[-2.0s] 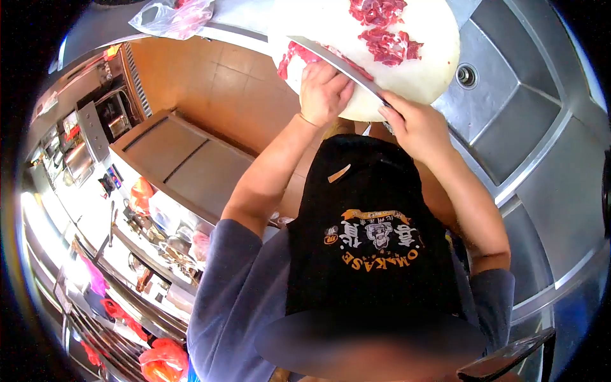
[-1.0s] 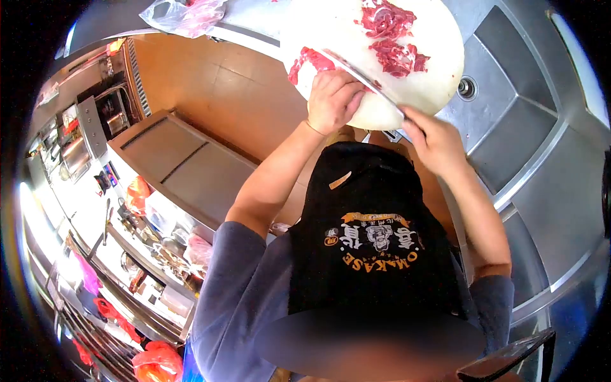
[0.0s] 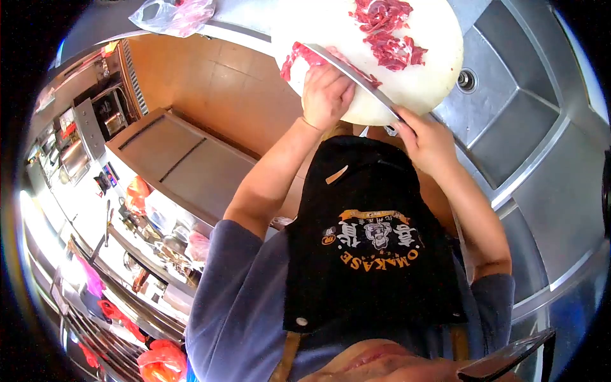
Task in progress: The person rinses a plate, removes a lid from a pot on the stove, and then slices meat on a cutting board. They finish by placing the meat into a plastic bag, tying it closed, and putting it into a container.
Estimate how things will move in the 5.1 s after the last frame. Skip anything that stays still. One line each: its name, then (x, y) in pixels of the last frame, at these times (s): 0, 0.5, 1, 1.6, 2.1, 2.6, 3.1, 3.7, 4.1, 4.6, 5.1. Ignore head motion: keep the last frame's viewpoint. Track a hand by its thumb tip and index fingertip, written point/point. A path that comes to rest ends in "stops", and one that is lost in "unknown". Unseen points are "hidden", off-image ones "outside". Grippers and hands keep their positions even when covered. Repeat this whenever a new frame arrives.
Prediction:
steel cleaver with black handle: (355, 77) (372, 63) (334, 65) (348, 23) (452, 81) (385, 79) outside (412, 84) (401, 83) (408, 93) (414, 98)
strip of raw red meat: (311, 57) (319, 57) (308, 58) (315, 56) (328, 64) (328, 64) (328, 64) (328, 64) (336, 68) (341, 51) (344, 55)
pile of raw meat slices: (390, 36) (390, 36) (390, 36) (390, 36) (392, 40) (377, 16) outside outside stops
left hand: (351, 85)/(353, 75) (342, 89)/(343, 80) (343, 84)/(346, 74) (342, 84)/(347, 76) (403, 10)/outside (388, 23)/(371, 3) outside outside (318, 68)/(307, 53) (323, 59)/(325, 56) (324, 85)/(325, 81)
right hand: (396, 123)/(393, 108) (395, 94)/(391, 76) (376, 111)/(374, 94) (363, 50)/(361, 36) (464, 123)/(452, 129) (403, 112)/(389, 110) (315, 26)/(306, 31) (400, 140)/(401, 131) (405, 147)/(408, 134) (414, 149)/(412, 133) (422, 149)/(418, 135)

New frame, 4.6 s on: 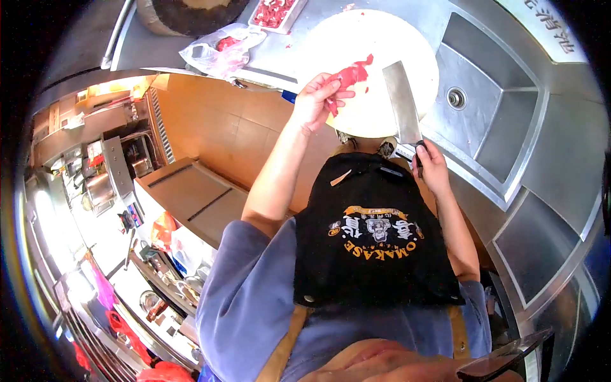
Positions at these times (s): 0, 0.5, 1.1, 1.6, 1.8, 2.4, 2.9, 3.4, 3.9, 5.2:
steel cleaver with black handle: (402, 105) (407, 108) (420, 113) (338, 109) (368, 132) (423, 121) (417, 119) (418, 117) (412, 115) (404, 110)
small offcut of raw meat: hidden hidden hidden hidden (317, 109) (400, 111) (401, 111) (400, 107) (399, 104) (385, 109)
left hand: (336, 81)/(337, 80) (339, 109)/(340, 108) (333, 114)/(329, 111) (323, 117)/(322, 119) (310, 110)/(313, 114) (404, 104)/(403, 98) (398, 118)/(406, 100) (401, 131)/(404, 102) (403, 135)/(404, 102) (392, 140)/(390, 108)
right hand: (417, 147)/(413, 138) (424, 147)/(419, 139) (438, 149)/(430, 144) (363, 139)/(364, 128) (401, 172)/(401, 157) (434, 152)/(430, 154) (420, 152)/(433, 127) (421, 146)/(433, 123) (414, 144)/(423, 123) (411, 139)/(421, 112)

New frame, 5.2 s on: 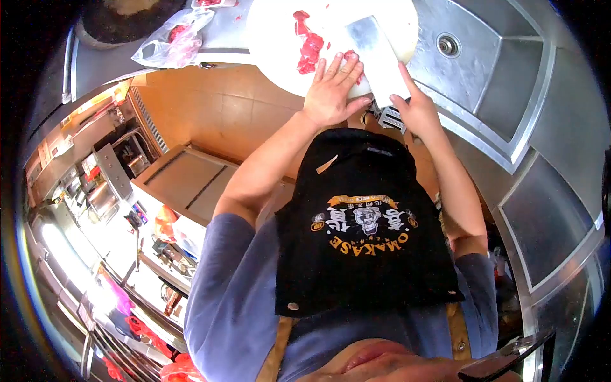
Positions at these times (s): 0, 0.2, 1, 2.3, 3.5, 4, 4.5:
steel cleaver with black handle: (378, 63) (379, 64) (417, 101) (389, 105) (378, 65) (379, 71) (386, 73)
right hand: (390, 96)/(400, 63) (391, 100)/(400, 68) (427, 134)/(433, 102) (416, 138)/(416, 105) (392, 104)/(402, 71) (394, 109)/(405, 76) (400, 110)/(409, 77)

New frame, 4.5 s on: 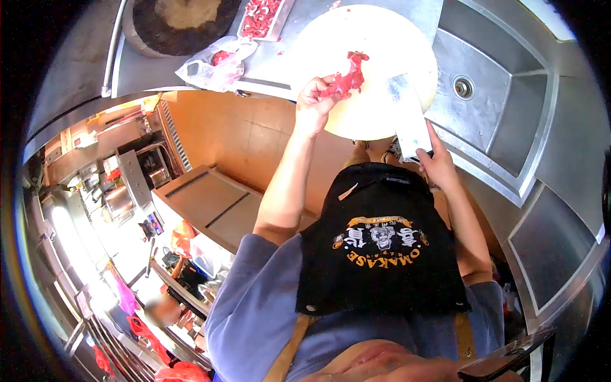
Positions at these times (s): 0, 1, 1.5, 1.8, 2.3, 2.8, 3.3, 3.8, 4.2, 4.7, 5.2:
steel cleaver with black handle: (410, 117) (407, 114) (409, 114) (409, 114) (415, 116) (421, 113) (419, 113) (415, 102) (363, 106) (354, 106) (355, 85)
strip of raw red meat: (347, 80) (343, 80) (349, 85) (350, 84) (362, 66) (363, 84) (363, 82) (348, 91) (352, 94) (344, 87) (345, 87)
left hand: (336, 94)/(329, 94) (333, 82)/(325, 80) (334, 113)/(331, 105) (350, 90)/(334, 83) (358, 83)/(355, 70) (327, 96)/(322, 86) (363, 91)/(353, 87) (347, 108)/(339, 108) (344, 99)/(346, 93) (343, 106)/(350, 95) (345, 103)/(351, 96)
right hand: (420, 151)/(429, 121) (416, 150)/(429, 125) (418, 149)/(429, 123) (419, 150)/(430, 124) (423, 153)/(434, 128) (425, 151)/(440, 122) (423, 151)/(438, 121) (425, 155)/(429, 129) (379, 148)/(383, 132) (369, 156)/(374, 138) (364, 107)/(368, 96)

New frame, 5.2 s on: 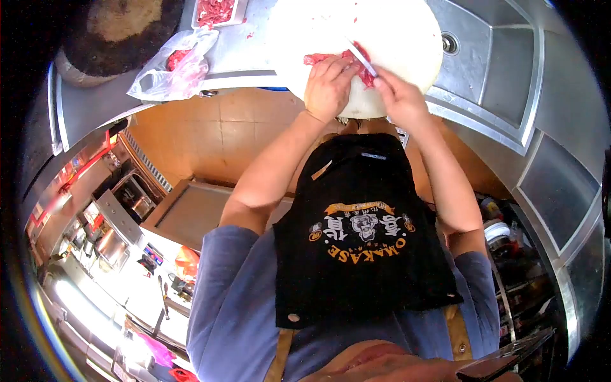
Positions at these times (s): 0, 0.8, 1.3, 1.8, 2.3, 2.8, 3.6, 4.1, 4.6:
steel cleaver with black handle: (360, 57) (327, 40) (370, 87) (338, 34) (363, 80) (361, 60) (355, 74) (348, 28) (323, 51)
strip of raw red meat: (344, 61) (326, 60) (337, 60) (328, 59) (336, 61) (339, 62) (332, 62) (337, 61) (325, 60)
loose thin meat slices: (362, 52) (372, 27) stops
right hand: (377, 82)/(376, 68) (365, 77)/(363, 64) (407, 139)/(405, 120) (359, 57)/(354, 46) (404, 129)/(401, 112) (393, 89)/(386, 75) (402, 115)/(396, 99) (364, 54)/(358, 46) (367, 81)/(360, 67)

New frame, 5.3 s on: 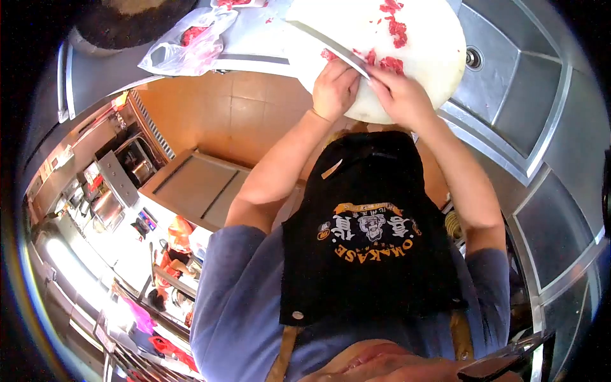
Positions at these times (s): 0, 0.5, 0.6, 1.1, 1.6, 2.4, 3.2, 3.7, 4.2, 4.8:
steel cleaver with black handle: (333, 48) (366, 81) (361, 80) (339, 58) (358, 76) (341, 34) (357, 73) (356, 75) (395, 126) (402, 86)
strip of raw red meat: (336, 57) (343, 58) (342, 58) (335, 57) (339, 56) (338, 53) (333, 60) (341, 59) (310, 54) (325, 51)
left hand: (357, 78)/(360, 71) (350, 78)/(353, 67) (349, 78)/(352, 68) (351, 75)/(354, 65) (343, 70)/(344, 61) (345, 69)/(346, 65) (331, 67)/(323, 64) (340, 59)/(335, 56) (362, 66)/(361, 51) (324, 52)/(319, 43)
right hand: (372, 82)/(368, 68) (405, 131)/(403, 113) (404, 130)/(402, 111) (378, 96)/(375, 81) (403, 124)/(399, 107) (359, 50)/(354, 41) (381, 125)/(377, 116) (372, 127)/(372, 113) (415, 182)/(411, 169) (427, 141)/(421, 130)

